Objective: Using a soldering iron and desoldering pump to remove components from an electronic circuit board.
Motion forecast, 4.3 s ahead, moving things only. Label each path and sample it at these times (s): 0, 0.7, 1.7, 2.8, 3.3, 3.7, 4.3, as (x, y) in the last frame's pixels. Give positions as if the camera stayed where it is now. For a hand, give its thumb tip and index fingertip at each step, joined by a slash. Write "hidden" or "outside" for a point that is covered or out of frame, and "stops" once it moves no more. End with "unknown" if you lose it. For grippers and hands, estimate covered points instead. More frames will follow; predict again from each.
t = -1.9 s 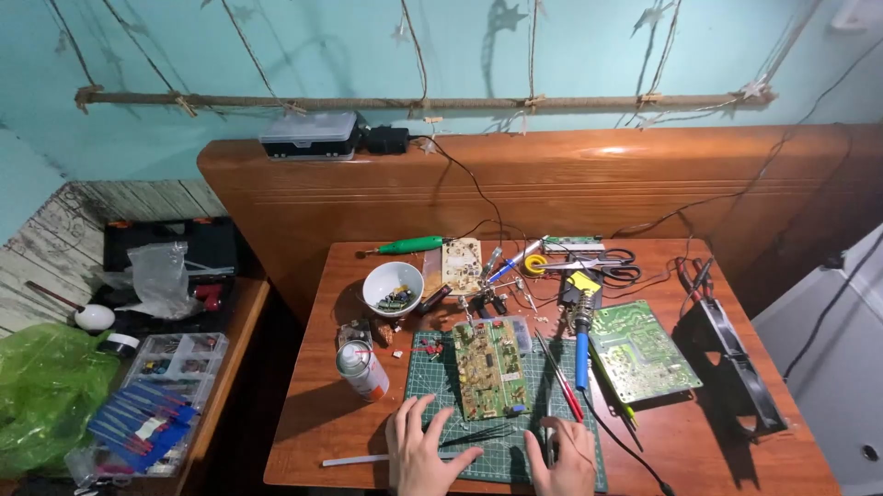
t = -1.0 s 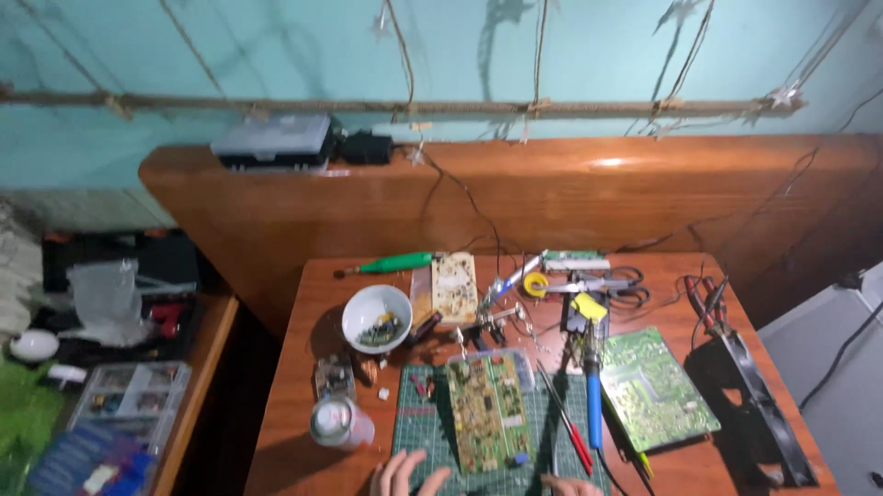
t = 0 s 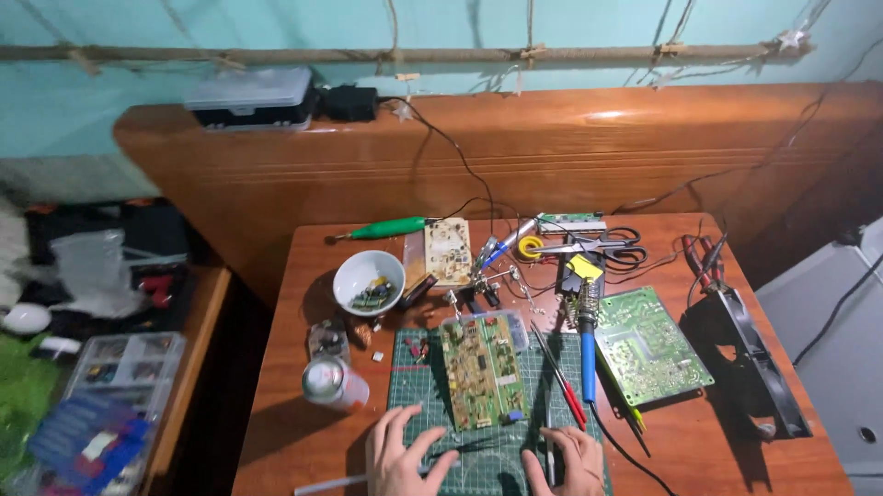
blue-handled soldering iron: (588, 339) (588, 339) (552, 333) (502, 383) (503, 369) (505, 376) (505, 382)
black tweezers: (476, 444) (476, 444) (442, 408) (421, 405) (409, 402) (415, 395) hidden
left hand: (453, 452)/(445, 436) (442, 421)/(436, 425) (425, 426)/(429, 407) (418, 416)/(416, 413) (410, 414)/(409, 405) (409, 414)/(415, 398) (424, 415)/(426, 405)
right hand: (524, 448)/(539, 432) (547, 423)/(547, 409) (563, 353)/(575, 324) (560, 420)/(559, 409) (562, 410)/(561, 379) (570, 416)/(559, 399) (569, 414)/(559, 407)

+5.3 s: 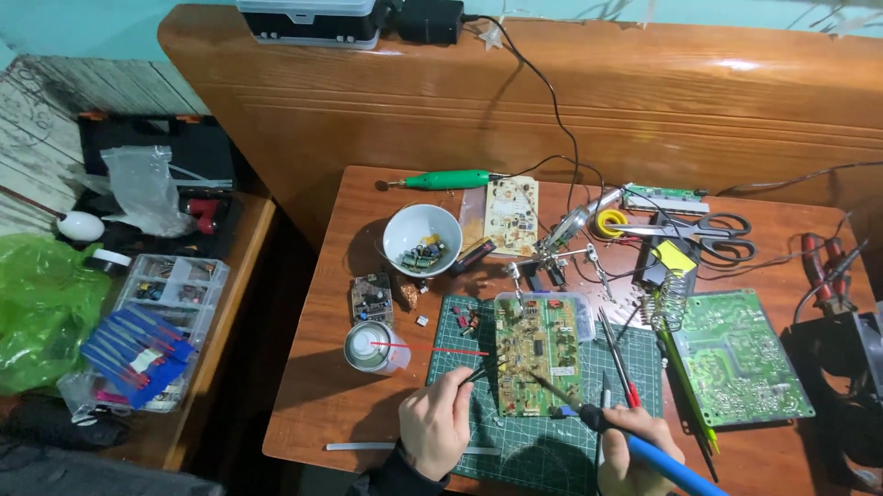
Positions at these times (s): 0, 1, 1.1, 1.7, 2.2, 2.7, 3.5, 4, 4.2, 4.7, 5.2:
blue-handled soldering iron: (614, 430) (594, 425) stops
right hand: (618, 427)/(612, 409) (577, 415)/(583, 412) stops

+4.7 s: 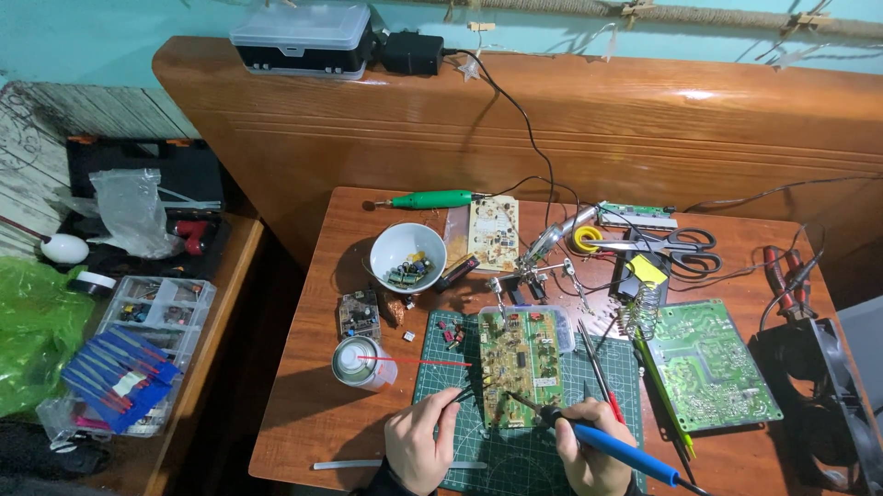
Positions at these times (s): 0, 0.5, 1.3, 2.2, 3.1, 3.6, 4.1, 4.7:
blue-handled soldering iron: (575, 430) (576, 429) (604, 441) (616, 440) (583, 435) (584, 434) (579, 434) (577, 436)
left hand: (454, 405)/(458, 389) (454, 405)/(458, 389) (444, 404)/(441, 396) (489, 402)/(484, 353) stops
right hand: (560, 419)/(563, 417) (560, 419)/(563, 416) (600, 431)/(597, 430) (614, 428)/(610, 427) (573, 426)/(577, 422) (573, 426)/(579, 421) (564, 425)/(571, 418) (561, 426)/(567, 420)

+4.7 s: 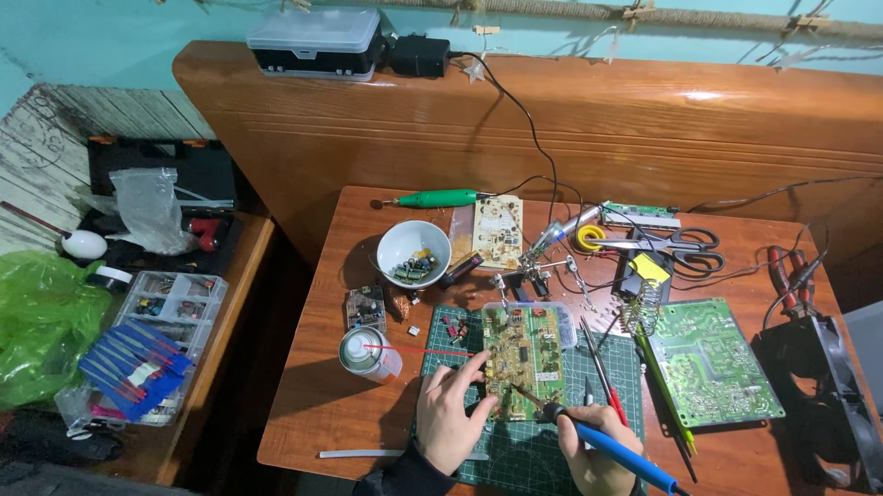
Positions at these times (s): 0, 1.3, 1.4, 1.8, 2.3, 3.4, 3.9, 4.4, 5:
right hand: (561, 418)/(567, 413) (562, 417)/(569, 411) (565, 418)/(572, 411) (579, 423)/(585, 417) (578, 423)/(582, 420) (586, 417)/(589, 417) (570, 419)/(575, 415) stops

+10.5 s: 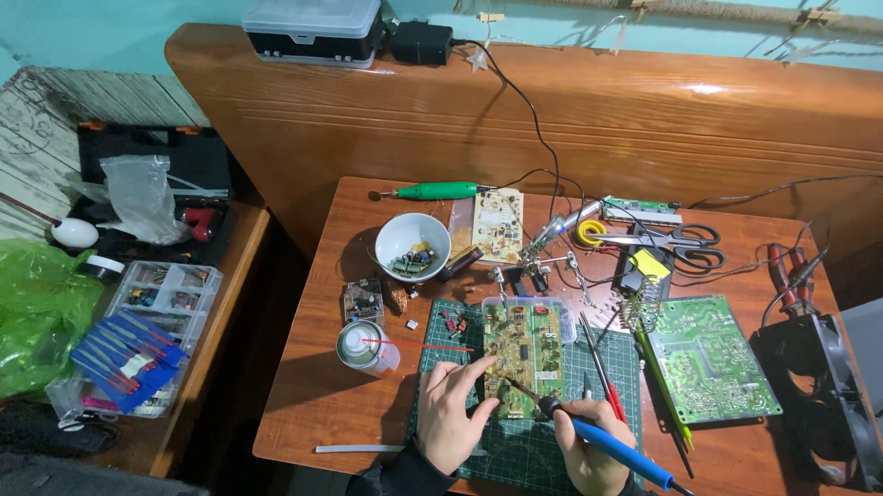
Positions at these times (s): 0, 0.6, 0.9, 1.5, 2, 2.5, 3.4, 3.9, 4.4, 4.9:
blue-handled soldering iron: (573, 423) (581, 426) (613, 436) (622, 441) (627, 452) (624, 451) (617, 445) (619, 445) (626, 446) (626, 446)
black tweezers: hidden hidden (451, 386) (455, 395) (456, 412) (457, 428) (468, 413) (485, 431) (516, 435) (521, 437)
translucent hot glue stick: (397, 449) (397, 449) (397, 449) (397, 449) (397, 449) (397, 449) (387, 457) (394, 438) (412, 428) (412, 428)
left hand: (495, 400)/(492, 357) (496, 399)/(491, 357) (465, 390)/(454, 361) (462, 397)/(455, 392) (477, 446)/(477, 425) (459, 438)/(457, 421) (465, 420)/(466, 408) (497, 448)/(485, 422) (517, 441)/(510, 438) (522, 437)/(513, 439)
right hand: (559, 413)/(565, 408) (572, 416)/(575, 411) (614, 427)/(612, 421) (626, 432)/(623, 428) (631, 444)/(624, 437) (626, 443)/(620, 434) (619, 438)/(614, 433) (620, 437)/(615, 432) stops

